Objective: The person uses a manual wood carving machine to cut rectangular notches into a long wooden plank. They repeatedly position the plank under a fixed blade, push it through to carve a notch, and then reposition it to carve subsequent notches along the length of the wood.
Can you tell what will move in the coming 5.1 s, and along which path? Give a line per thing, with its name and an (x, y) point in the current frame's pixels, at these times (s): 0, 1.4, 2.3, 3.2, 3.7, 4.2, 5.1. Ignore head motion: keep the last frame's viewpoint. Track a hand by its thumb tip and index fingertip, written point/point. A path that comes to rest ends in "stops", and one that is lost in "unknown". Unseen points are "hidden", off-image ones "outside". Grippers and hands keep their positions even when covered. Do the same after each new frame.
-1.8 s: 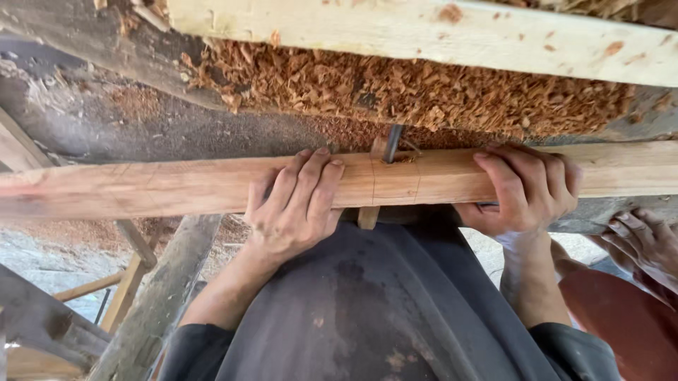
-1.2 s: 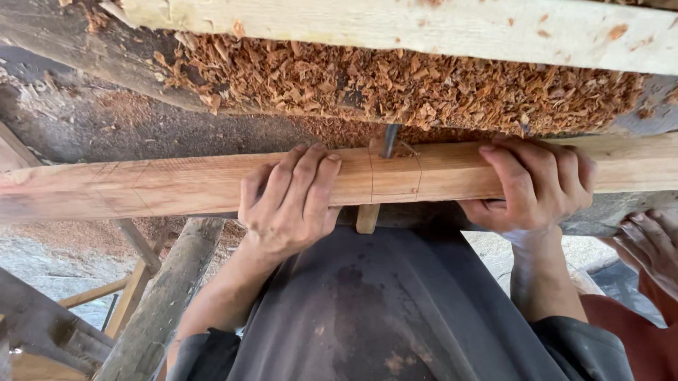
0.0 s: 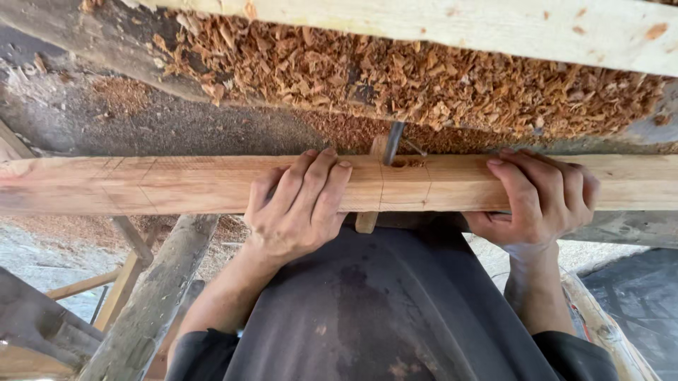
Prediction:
long notched wooden plank: (366, 184) (376, 174) (389, 176) (342, 178) (391, 232) (428, 225) (433, 191)
left hand: (329, 183)/(341, 160) (334, 172)/(341, 142) (330, 166)/(341, 139) (307, 191)/(302, 157) (173, 228)/(73, 213) (248, 212)/(229, 201) (299, 188)/(300, 161)
right hand: (467, 187)/(494, 165) (475, 173)/(509, 145) (459, 185)/(502, 162) (417, 188)/(460, 158) (494, 221)/(513, 239) (437, 234)/(487, 215) (440, 195)/(469, 172)

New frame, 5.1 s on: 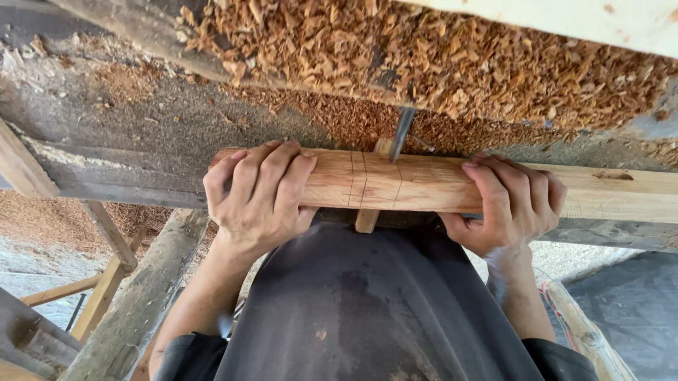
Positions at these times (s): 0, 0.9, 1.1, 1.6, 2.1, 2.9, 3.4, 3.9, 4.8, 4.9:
long notched wooden plank: (436, 185) (446, 174) (451, 170) (446, 191) (448, 180) (444, 179) (451, 177) (447, 166) (447, 184) (447, 184)
left hand: (302, 180)/(306, 152) (296, 162)/(306, 139) (300, 160)/(306, 133) (310, 181)/(312, 152) (308, 173)/(317, 149) (308, 168)/(316, 138) (308, 170)/(318, 144) (308, 156)/(319, 131) (318, 179)/(326, 156) (319, 176)/(329, 154)
right hand: (442, 191)/(471, 168) (453, 178)/(477, 156) (457, 172)/(479, 149) (454, 185)/(472, 165) (458, 186)/(480, 164) (451, 187)/(476, 162) (452, 189)/(483, 161) (458, 179)/(488, 153) (459, 190)/(486, 169) (460, 190)/(487, 169)

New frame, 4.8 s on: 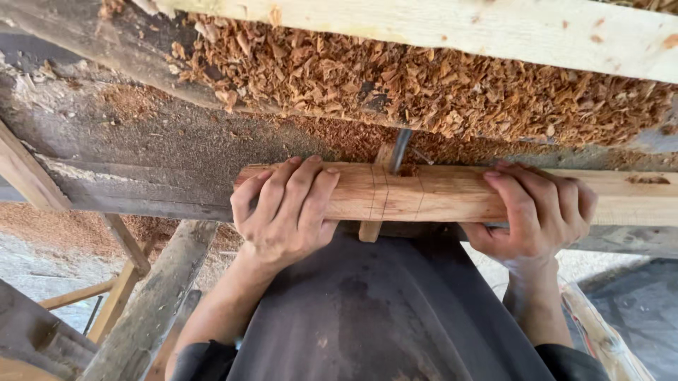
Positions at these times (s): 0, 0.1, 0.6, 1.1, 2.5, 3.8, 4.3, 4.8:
left hand: (321, 191)/(328, 169) (321, 189)/(330, 167) (324, 185)/(332, 161) (324, 178)/(335, 154) (307, 184)/(314, 159) (324, 169)/(326, 146) (304, 174)/(316, 149) (308, 172)/(313, 143)
right hand: (464, 199)/(491, 177) (465, 199)/(492, 178) (475, 195)/(498, 175) (476, 189)/(502, 167) (458, 192)/(492, 163) (464, 202)/(494, 169) (469, 187)/(496, 165) (456, 198)/(490, 164)

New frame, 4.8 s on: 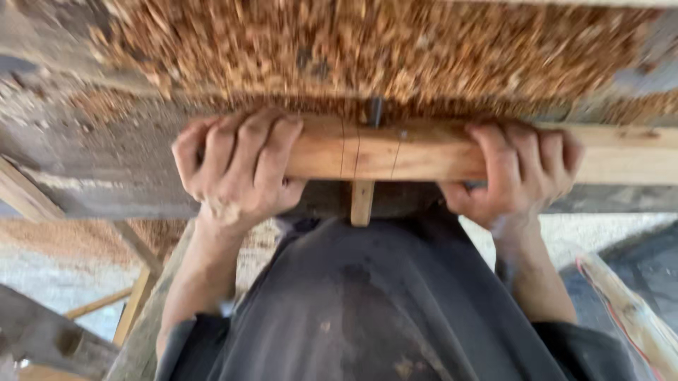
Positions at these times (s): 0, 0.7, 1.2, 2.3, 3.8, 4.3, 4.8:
long notched wooden plank: (432, 151) (434, 148) (416, 150) (425, 148) (487, 295) (551, 370) (257, 313)
left hand: (288, 155)/(288, 123) (303, 158)/(276, 125) (270, 153)/(275, 123) (281, 151)/(279, 120) (343, 288)/(318, 298) (376, 359)/(357, 338) (204, 356)/(176, 293)
right hand: (445, 168)/(477, 128) (446, 148)/(465, 122) (447, 152)/(475, 126) (442, 150)/(470, 120) (553, 293)/(558, 265) (506, 380)/(540, 339) (506, 348)/(560, 319)

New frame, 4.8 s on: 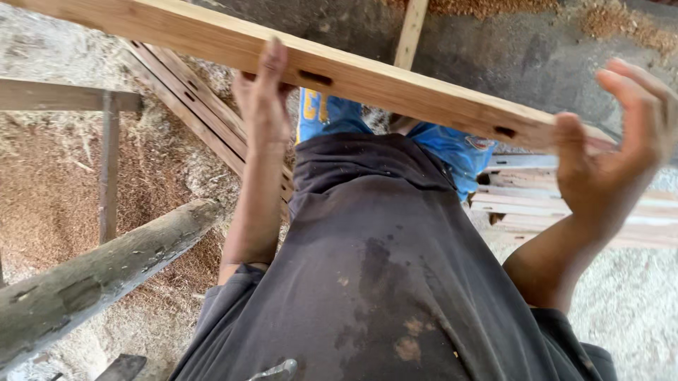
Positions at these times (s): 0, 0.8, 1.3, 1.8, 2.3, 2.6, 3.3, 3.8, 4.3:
long notched wooden plank: (312, 66) (385, 69) (420, 76) (374, 53) (351, 38) (355, 39) (360, 9) (362, 5) (364, 2)
left hand: (277, 29)/(258, 20) (216, 24)/(229, 41) (195, 63)/(209, 73) (246, 35)/(247, 39) (377, 76)/outside (371, 70)/(344, 27) (380, 9)/outside (380, 6)/outside outside
right hand: (537, 121)/(580, 85) (553, 91)/(537, 107) (541, 69)/(523, 113) (530, 54)/(518, 76) (452, 95)/(508, 41) (544, 47)/(508, 61) (510, 14)/(515, 42) (511, 14)/(518, 39) (517, 7)/(522, 34)

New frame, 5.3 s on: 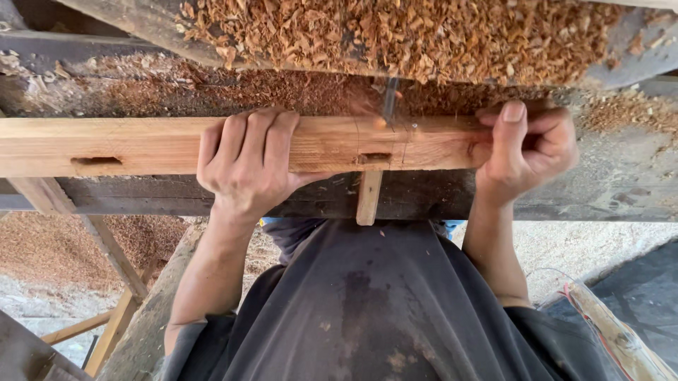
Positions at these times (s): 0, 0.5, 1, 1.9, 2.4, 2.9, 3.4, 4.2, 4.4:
long notched wooden plank: (305, 144) (311, 167) (316, 164) (316, 146) (319, 166) (320, 164) stops
left hand: (342, 166)/(282, 119) (341, 176)/(296, 135) (326, 158)/(296, 132) (348, 164)/(294, 120) (348, 175)/(300, 136) (343, 170)/(302, 135) (327, 160)/(299, 131) (358, 173)/(300, 137) (354, 170)/(299, 134)
right hand: (522, 103)/(518, 129) (510, 140)/(506, 163) (521, 139)/(516, 163) (534, 111)/(527, 133) (521, 138)/(515, 160) (528, 128)/(522, 155) (538, 125)/(532, 146) (542, 113)/(533, 134) (549, 103)/(536, 129)

